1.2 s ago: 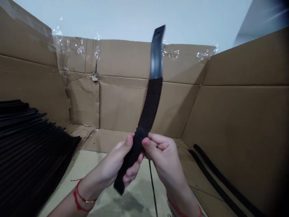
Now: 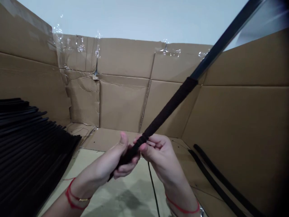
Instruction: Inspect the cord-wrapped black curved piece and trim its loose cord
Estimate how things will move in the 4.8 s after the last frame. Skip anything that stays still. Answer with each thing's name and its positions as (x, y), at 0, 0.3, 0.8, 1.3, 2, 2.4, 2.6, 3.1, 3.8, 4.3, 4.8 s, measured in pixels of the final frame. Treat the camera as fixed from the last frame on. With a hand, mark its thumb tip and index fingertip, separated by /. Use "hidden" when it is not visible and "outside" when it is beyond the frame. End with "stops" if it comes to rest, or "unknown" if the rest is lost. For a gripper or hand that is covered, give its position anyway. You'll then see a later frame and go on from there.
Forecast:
cord-wrapped black curved piece: (166, 112) (157, 113) (151, 111) (166, 110) (148, 110) (169, 105) (157, 102) (154, 104) (159, 111) (159, 106) (146, 105)
left hand: (131, 131)/(140, 157) (136, 135)/(144, 160) (135, 134)/(144, 156) (137, 135)/(135, 146) (134, 134)/(137, 152) (135, 138)/(144, 168) (136, 135)/(137, 152) (136, 135)/(143, 153) (137, 137)/(141, 154) (131, 133)/(137, 156) (135, 144)/(141, 162)
right hand: (133, 142)/(130, 141) (140, 137)/(133, 142) (140, 131)/(141, 144) (141, 129)/(136, 129) (140, 134)/(135, 143) (142, 138)/(146, 150) (138, 135)/(134, 141) (139, 132)/(136, 139) (136, 133)/(137, 140) (136, 141)/(130, 142) (134, 137)/(131, 144)

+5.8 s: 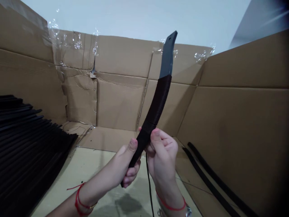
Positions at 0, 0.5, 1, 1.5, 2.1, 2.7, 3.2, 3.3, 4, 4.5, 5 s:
cord-wrapped black curved piece: (155, 110) (153, 113) (159, 110) (163, 112) (160, 114) (148, 115) (159, 112) (156, 110) (142, 110) (137, 113) (134, 114)
left hand: (135, 134)/(138, 159) (136, 137)/(138, 160) (134, 140)/(137, 162) (141, 144)/(141, 167) (134, 137)/(133, 162) (129, 135)/(138, 155) (134, 135)/(139, 151) (131, 132)/(133, 148) (131, 133)/(131, 158) (129, 132)/(130, 157) (128, 129)/(129, 156)
right hand: (153, 127)/(142, 132) (156, 124)/(147, 132) (157, 130)/(144, 129) (163, 129)/(147, 131) (150, 128)/(141, 128) (145, 126)/(144, 139) (143, 132)/(136, 129) (138, 130)/(133, 129) (136, 130)/(130, 131) (132, 134)/(131, 141) (135, 128)/(133, 142)

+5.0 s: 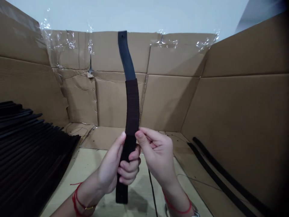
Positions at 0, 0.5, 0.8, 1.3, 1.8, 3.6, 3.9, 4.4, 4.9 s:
cord-wrapped black curved piece: (133, 113) (131, 114) (134, 113) (139, 108) (135, 110) (125, 166) (120, 161) (123, 164) (126, 168)
black thread snips: hidden hidden hidden hidden hidden (180, 208) (183, 210) (133, 190) (136, 191)
left hand: (127, 130)/(130, 157) (126, 128)/(129, 152) (129, 130)/(130, 154) (125, 127)/(135, 145) (126, 126)/(132, 145) (130, 172)/(129, 176) (125, 168)/(124, 171) (126, 170)/(128, 173) (128, 173)/(130, 178)
right hand: (134, 128)/(133, 143) (133, 126)/(132, 139) (136, 128)/(135, 138) (137, 127)/(136, 137) (136, 129)/(133, 134) unknown

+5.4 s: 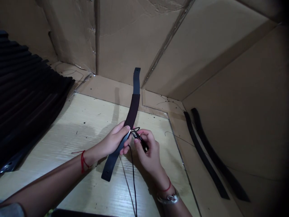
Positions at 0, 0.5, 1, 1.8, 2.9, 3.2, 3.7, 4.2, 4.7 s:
cord-wrapped black curved piece: (130, 119) (133, 121) (133, 121) (134, 120) (115, 109) (118, 113) (119, 116) (119, 116) (105, 98)
black thread snips: (141, 140) (141, 141) (141, 141) (141, 142) (151, 132) (151, 134) (153, 137) stops
black curved strip: (203, 156) (203, 156) (203, 156) (203, 156) (203, 156) (203, 156) (202, 150) (167, 140) (132, 129)
left hand: (131, 125)/(132, 130) (133, 128)/(134, 133) (133, 128)/(136, 133) (133, 129)/(136, 133) (118, 113)/(119, 115) (121, 118)/(122, 119) (122, 119)/(123, 121) (122, 119)/(122, 122) (107, 108)/(106, 110)
right hand: (135, 139)/(137, 134) (134, 140)/(136, 133) (135, 142)/(136, 134) (134, 142)/(131, 143) (146, 132)/(145, 133) (151, 135)/(149, 131) (208, 162)/(208, 165) unknown

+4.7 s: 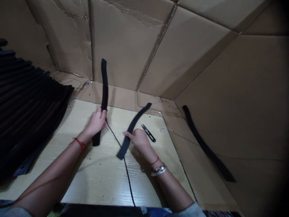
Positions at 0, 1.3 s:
cord-wrapped black curved piece: (105, 102) (124, 110)
black curved strip: (131, 128) (134, 123)
left hand: (107, 111)/(106, 112) (125, 123)/(128, 124)
right hand: (125, 132)/(131, 140) (131, 133)/(136, 137)

